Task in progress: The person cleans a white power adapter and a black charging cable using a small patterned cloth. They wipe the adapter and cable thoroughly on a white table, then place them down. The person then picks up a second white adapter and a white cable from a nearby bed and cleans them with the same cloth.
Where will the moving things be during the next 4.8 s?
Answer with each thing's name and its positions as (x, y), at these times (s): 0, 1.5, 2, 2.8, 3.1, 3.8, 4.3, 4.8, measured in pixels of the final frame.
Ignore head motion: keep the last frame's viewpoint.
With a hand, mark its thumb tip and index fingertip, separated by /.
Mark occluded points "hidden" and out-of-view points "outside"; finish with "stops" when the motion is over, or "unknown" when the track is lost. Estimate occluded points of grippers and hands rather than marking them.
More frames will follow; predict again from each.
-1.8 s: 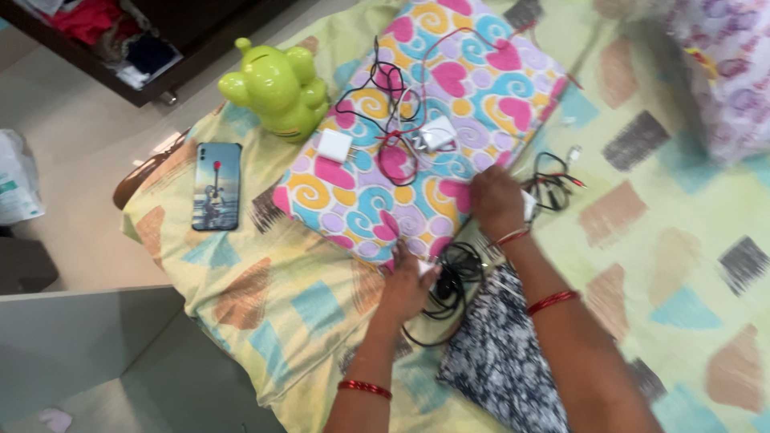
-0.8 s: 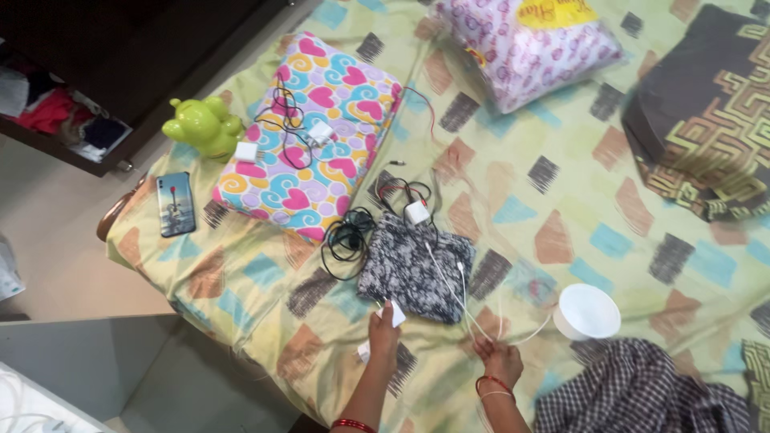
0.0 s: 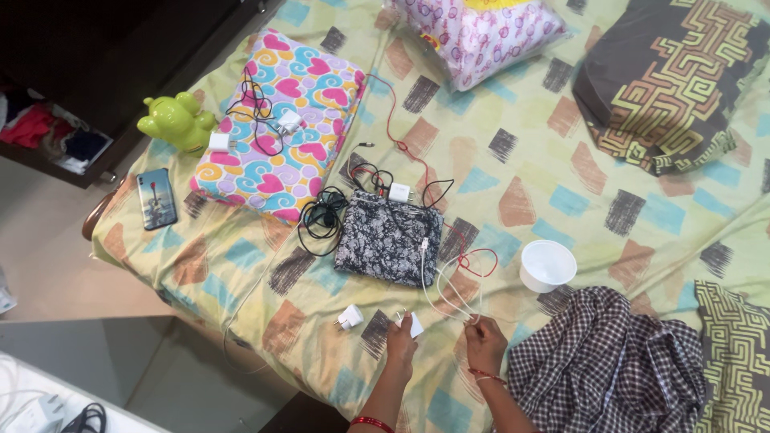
small white power adapter: (413, 325) (377, 388) (326, 406) (292, 414) (290, 379) (286, 365) (266, 368) (238, 385)
off-white charging cable: (241, 361) (241, 361) (241, 361) (241, 361) (241, 361) (220, 370) (219, 368) (320, 370)
white USB cable: (455, 298) (481, 310) stops
left hand: (408, 310)/(412, 320) (373, 373)/(376, 382) (318, 402)/(328, 402) (280, 413)/(291, 406) (276, 373)/(289, 372) (278, 356)/(290, 363) (250, 366)/(263, 362) (209, 391)/(232, 368)
right hand: (470, 323)/(471, 317) (435, 359)/(436, 345) (346, 408)/(339, 405) (309, 399)/(305, 403) (300, 358)/(300, 360) (295, 310)/(286, 294) (290, 338)/(299, 337) (343, 407)/(356, 397)

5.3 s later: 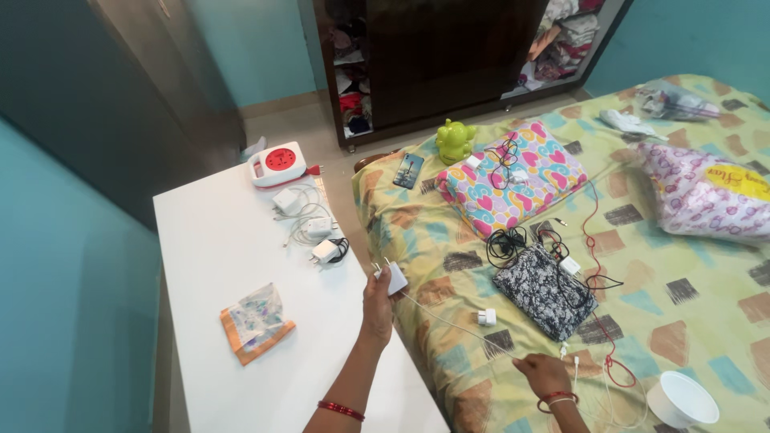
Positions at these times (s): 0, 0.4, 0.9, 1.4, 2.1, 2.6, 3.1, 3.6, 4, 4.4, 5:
small white power adapter: (392, 278) (339, 282) (387, 372) (359, 384) (311, 380) (346, 378) (482, 380) (520, 381) (512, 364) (517, 351) (490, 286)
off-white charging cable: (463, 331) (375, 343) (364, 365) (362, 351) (341, 374) (385, 405) outside (600, 423) (583, 392) (569, 365) (521, 288)
left hand: (383, 268)/(393, 268) (344, 284)/(347, 272) (389, 389)/(383, 365) (362, 400)/(353, 382) (315, 381)/(300, 368) (342, 369)/(347, 377) (492, 377)/(484, 383) (533, 385)/(518, 378) (523, 362)/(509, 352) (525, 346)/(516, 344) (495, 282)/(485, 279)
right hand: (510, 358)/(522, 368) (550, 364)/(563, 370) (388, 319)/(385, 301) (379, 290)/(376, 285) (356, 315)/(355, 314) (420, 319)/(418, 317) (613, 384)/(611, 374) (608, 402)/(607, 388) (582, 373)/(582, 362) (561, 347)/(562, 342) (523, 267)/(523, 263)

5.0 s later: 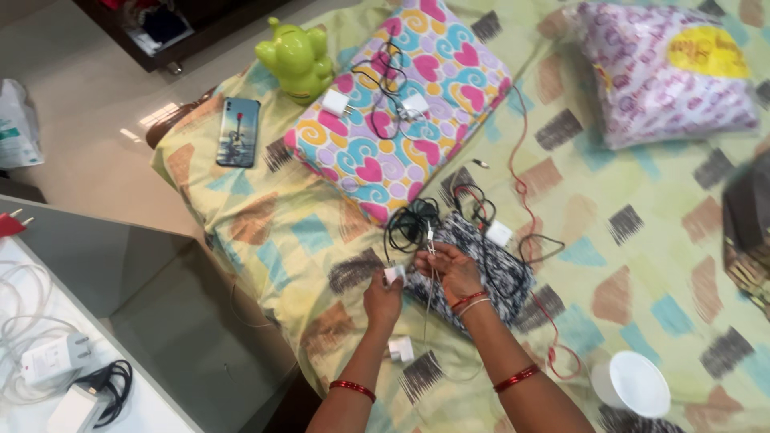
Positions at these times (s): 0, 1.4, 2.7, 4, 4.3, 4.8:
small white power adapter: (395, 275) (378, 266) stops
square white power adapter: (336, 102) (355, 135) outside outside outside outside
off-white charging cable: (431, 325) (396, 234) outside outside outside outside
left hand: (399, 276)/(386, 269) (359, 183)/(343, 168) outside/(472, 395) outside outside outside
right hand: (431, 255)/(431, 245) (361, 154)/(361, 151) outside/(488, 407) outside outside outside

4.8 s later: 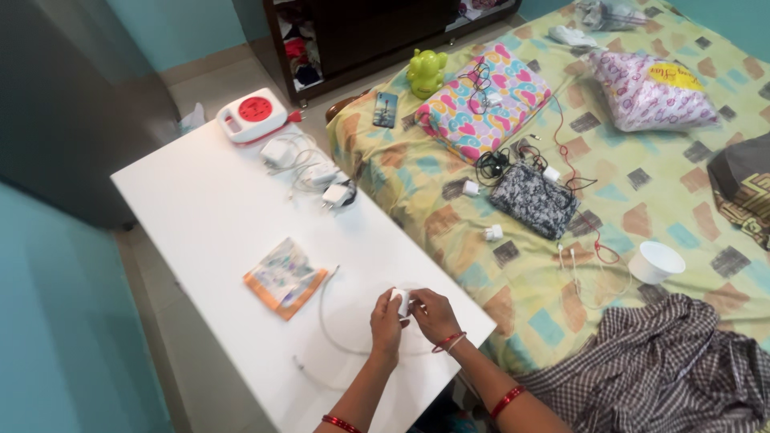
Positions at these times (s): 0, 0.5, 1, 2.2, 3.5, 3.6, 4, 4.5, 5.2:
square white power adapter: (401, 301) (475, 255) (470, 260) (296, 364) (317, 384) (331, 377) (342, 362) (269, 352) (233, 352)
patterned cloth with orange border: (285, 278) (285, 278) (285, 278) (275, 273) (369, 348) (369, 346) (358, 340) (293, 361) (234, 381)
left hand: (397, 297)/(397, 290) (474, 246)/(478, 250) (470, 253)/(471, 257) (285, 366)/(284, 360) (278, 378)/(312, 370) (291, 368)/(327, 363) (297, 347)/(340, 350) (228, 327)/(269, 342) (207, 310)/(238, 345)
right hand: (413, 305)/(408, 296) (485, 261)/(485, 252) (480, 251)/(480, 233) (300, 320)/(286, 297) (370, 334)/(365, 319) (368, 339)/(357, 326) (353, 340)/(344, 332) (290, 362)/(292, 323) (238, 371)/(241, 365)

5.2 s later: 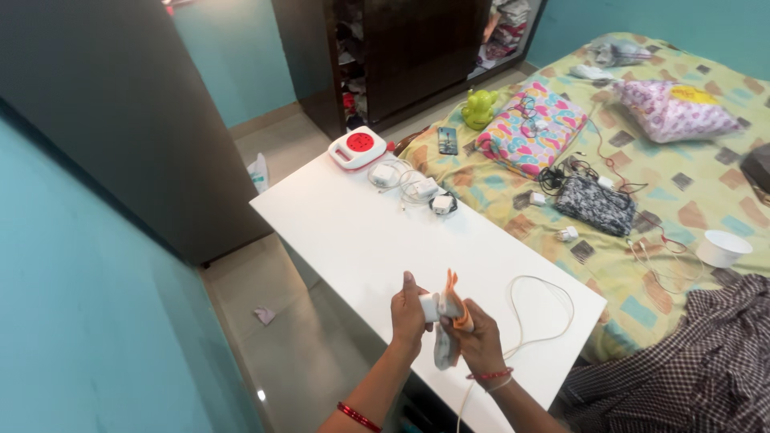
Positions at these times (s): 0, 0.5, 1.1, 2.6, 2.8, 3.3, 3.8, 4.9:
square white power adapter: (428, 307) (454, 300) (441, 251) (464, 250) (470, 249) (466, 249) hidden (460, 251)
patterned cloth with orange border: (450, 318) (475, 298) (471, 268) (464, 285) (470, 289) (469, 282) stops
left hand: (407, 274)/(429, 303) (438, 264)/(452, 294) (433, 237)/(441, 244) (465, 237)/(460, 258) (467, 242)/(475, 251) (455, 261)/(469, 244) (448, 259)/(464, 242) (452, 253)/(466, 243)
right hand: (442, 317)/(441, 314) (466, 299)/(466, 292) (477, 271)/(477, 258) (482, 262)/(473, 276) (493, 266)/(475, 284) (484, 257)/(472, 262) (466, 258)/(473, 262) (484, 264)/(476, 267)

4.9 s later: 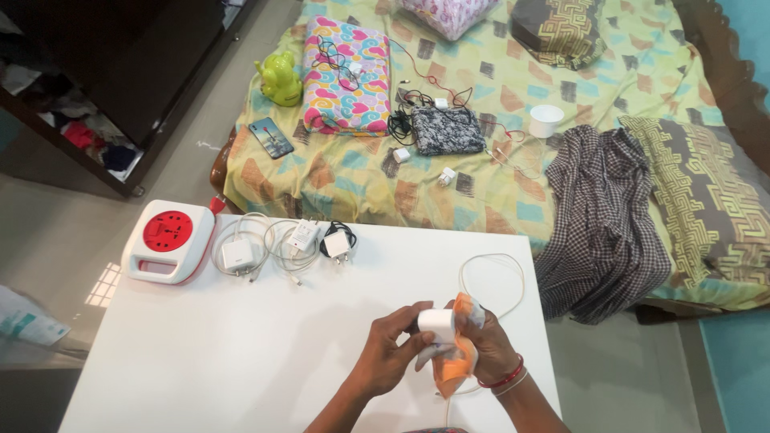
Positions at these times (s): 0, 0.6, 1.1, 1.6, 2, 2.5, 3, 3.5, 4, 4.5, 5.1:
square white power adapter: (437, 325) (436, 318) (409, 309) (415, 309) (421, 315) (422, 316) (421, 313) (426, 312) (428, 314) (430, 315) (449, 327)
patterned cloth with orange border: (456, 346) (458, 340) (451, 331) (433, 321) (441, 334) (437, 326) (434, 335) (430, 348) (437, 347) (439, 348) (471, 358)
left hand: (432, 337)/(434, 307) (431, 328)/(430, 304) (411, 321)/(401, 299) (423, 325)/(414, 299) (425, 326)/(421, 307) (412, 314)/(419, 309) (414, 312)/(422, 309) (411, 309)/(421, 307) (412, 309)/(421, 308) (413, 309)/(427, 306) (451, 329)/(452, 321)
right hand: (463, 315)/(447, 312) (460, 312)/(454, 305) (461, 308)/(463, 312) (432, 325)/(432, 309) (440, 312)/(438, 300) (446, 316)/(444, 300) (441, 328)/(427, 313) (439, 338)/(422, 325) (445, 342)/(428, 329) (443, 345)/(428, 331) (474, 354)/(469, 339)

